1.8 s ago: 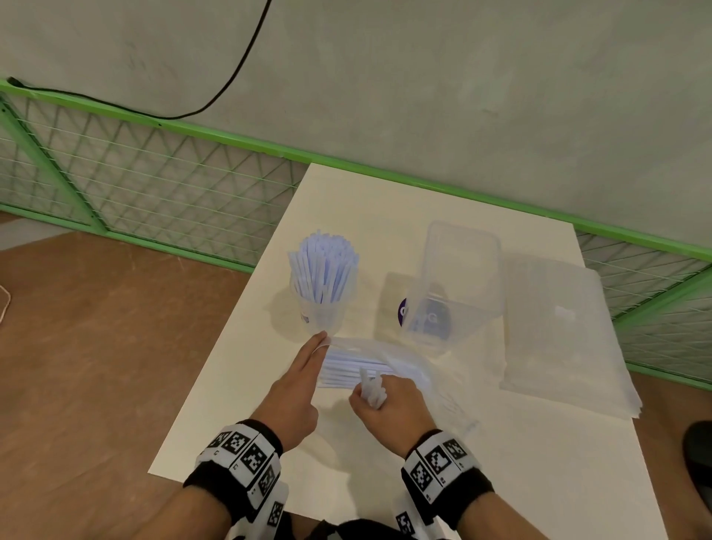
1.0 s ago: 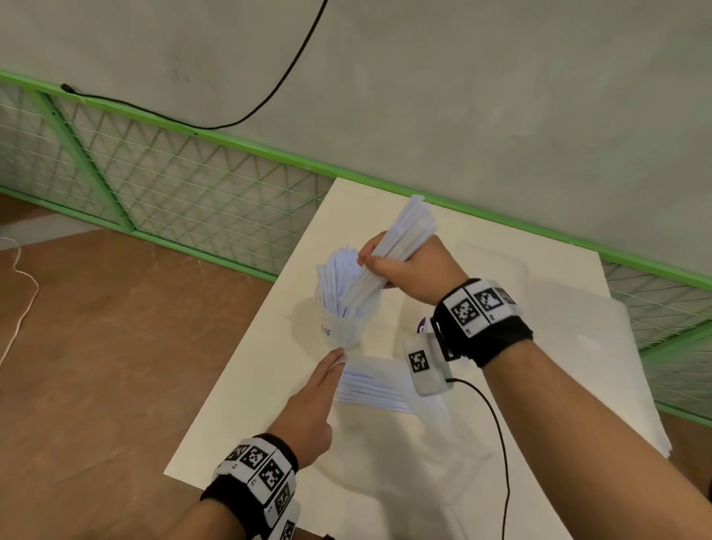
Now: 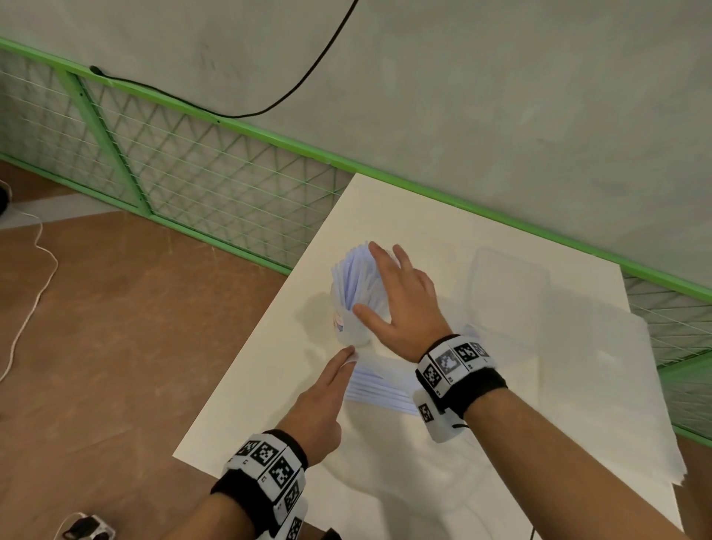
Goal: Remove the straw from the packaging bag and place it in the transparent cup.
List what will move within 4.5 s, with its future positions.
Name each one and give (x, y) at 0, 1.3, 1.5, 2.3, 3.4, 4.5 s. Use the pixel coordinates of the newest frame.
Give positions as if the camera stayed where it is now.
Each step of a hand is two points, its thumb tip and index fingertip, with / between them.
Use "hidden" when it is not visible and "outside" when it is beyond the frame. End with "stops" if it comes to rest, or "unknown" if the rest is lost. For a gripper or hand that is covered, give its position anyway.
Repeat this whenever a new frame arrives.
bundle of wrapped blue straws: hidden hidden hidden hidden (394, 416) (423, 415)
clear plastic straw bag: (407, 425) (401, 424) (400, 423) (426, 418) (411, 413) (411, 418)
left hand: (324, 417)/(359, 354) (322, 414)/(354, 351) (322, 413)/(353, 352) (339, 428)/(369, 356) (324, 424)/(348, 350) (334, 415)/(360, 346)
right hand: (359, 299)/(376, 245) (342, 296)/(351, 247) (338, 307)/(339, 272) (382, 417)/(368, 384) (375, 420)/(370, 407) (406, 400)/(415, 420)

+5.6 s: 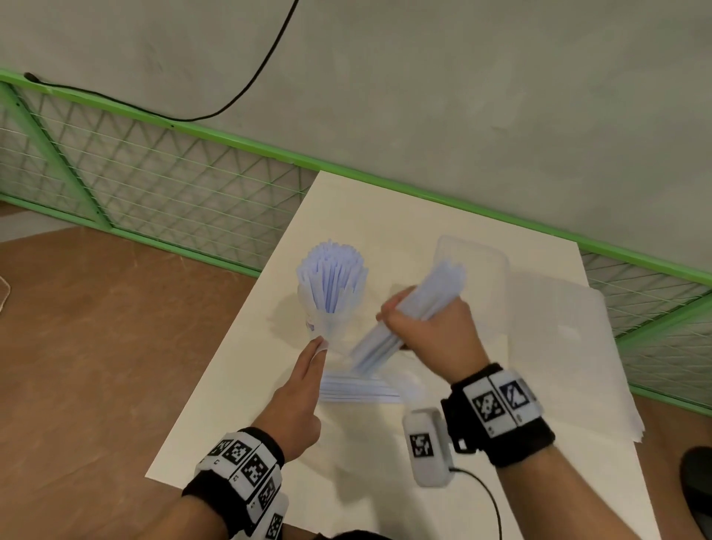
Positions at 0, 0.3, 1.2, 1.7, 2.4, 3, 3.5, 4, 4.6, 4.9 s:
bundle of wrapped blue straws: (407, 316) (367, 250) (334, 277) hidden hidden hidden hidden hidden hidden hidden
left hand: (303, 415)/(327, 346) (300, 413)/(325, 346) (299, 411)/(321, 342) (301, 406)/(320, 338) (302, 404)/(323, 335) (298, 410)/(320, 339) (298, 409)/(319, 339) (299, 405)/(317, 335) (298, 417)/(328, 345) (297, 414)/(327, 341)
right hand: (388, 312)/(392, 318) (348, 244)/(356, 255) (332, 256)/(354, 202) (341, 261)/(333, 236) (344, 268)/(327, 248) (343, 315)/(331, 268) (325, 301)/(323, 239) (314, 316)/(312, 259) (340, 398)/(330, 376) (334, 400)/(336, 390)

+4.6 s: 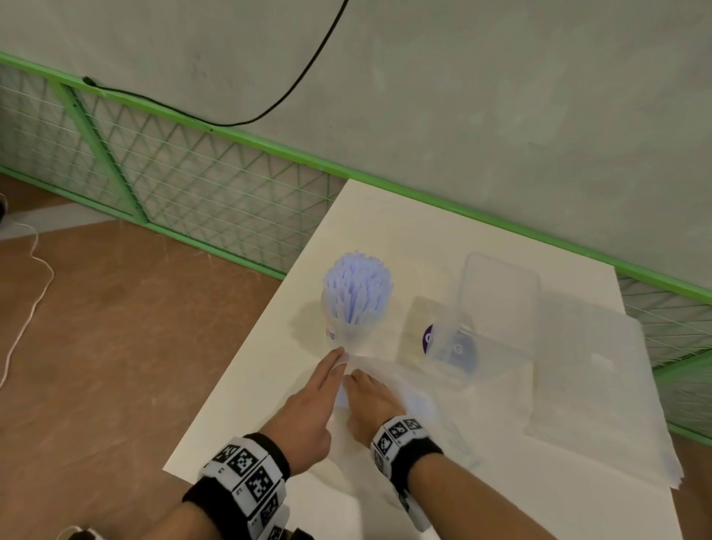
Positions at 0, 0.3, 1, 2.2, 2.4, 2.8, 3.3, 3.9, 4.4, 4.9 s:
bundle of wrapped blue straws: (389, 401) (382, 412) (424, 431) (484, 381) (488, 346) (411, 279) (398, 268) (365, 272) (364, 274) hidden
clear plastic straw bag: (400, 419) (394, 421) (374, 428) stops
left hand: (314, 427)/(348, 356) (313, 424)/(348, 352) (348, 449)/(367, 377) (359, 465)/(372, 434) (345, 449)/(368, 432) (336, 329)/(347, 307) (357, 306)/(376, 272) (341, 255)/(359, 230) (356, 294)/(364, 277) (347, 298)/(363, 277)
right hand: (356, 410)/(347, 386) (350, 412)/(352, 401) (403, 410)/(412, 427) (456, 367)/(470, 391) (454, 335)/(458, 347) (386, 274)/(390, 277) (381, 268)/(384, 269) (341, 305)/(368, 251) (371, 287)/(370, 255) (366, 307)/(363, 285)

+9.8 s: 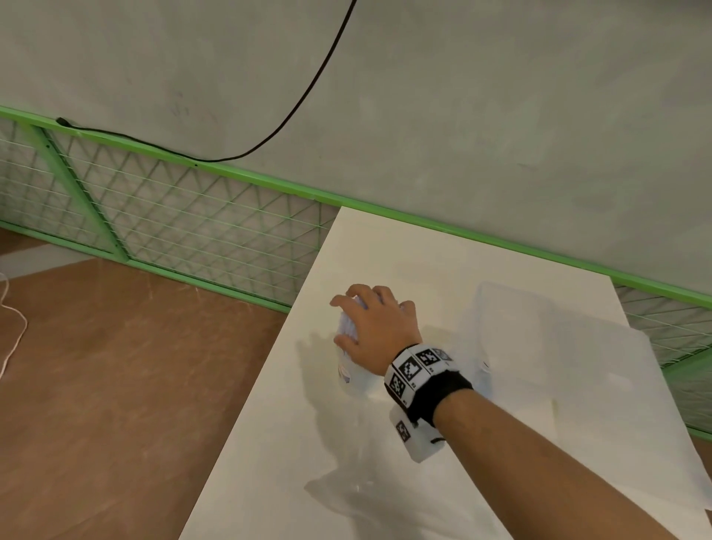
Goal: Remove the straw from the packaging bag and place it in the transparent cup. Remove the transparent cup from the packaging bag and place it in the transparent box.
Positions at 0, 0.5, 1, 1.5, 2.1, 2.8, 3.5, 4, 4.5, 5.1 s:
clear plastic straw bag: (396, 488) (396, 488) (396, 488) (466, 507) (529, 524) stops
zip bag of transparent cups: (621, 401) (621, 401) (621, 401) (621, 401) (621, 401) hidden hidden hidden hidden (618, 471)

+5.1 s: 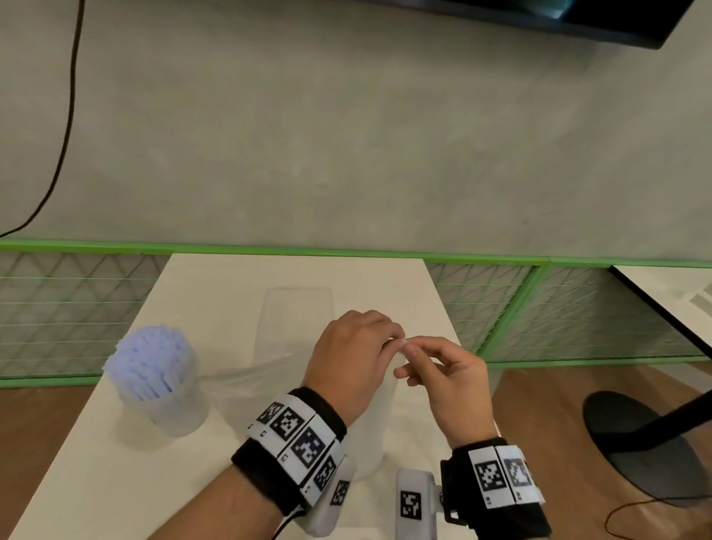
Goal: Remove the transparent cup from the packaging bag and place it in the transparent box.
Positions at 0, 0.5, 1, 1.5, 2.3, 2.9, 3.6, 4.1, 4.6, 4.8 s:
zip bag of transparent cups: (317, 403) (325, 406) (315, 405) (318, 414) (322, 446) (305, 441) (296, 439) (292, 437) (290, 434) (287, 440)
left hand: (401, 338)/(400, 343) (276, 340)/(276, 351) (245, 366)/(262, 351) (250, 398)/(287, 357) (265, 419)/(282, 425) (250, 421)/(257, 430) (255, 454)/(249, 441) (224, 453)/(246, 455) (256, 477)/(257, 468) (258, 503)/(261, 480)
right hand: (407, 348)/(404, 348) (418, 331)/(414, 336) (399, 326)/(397, 321) (372, 411)/(351, 384) (340, 396)/(342, 425) (371, 433)/(351, 402) (355, 424)/(362, 413) (316, 458)/(331, 427) (342, 461)/(322, 467) (317, 469)/(320, 474)

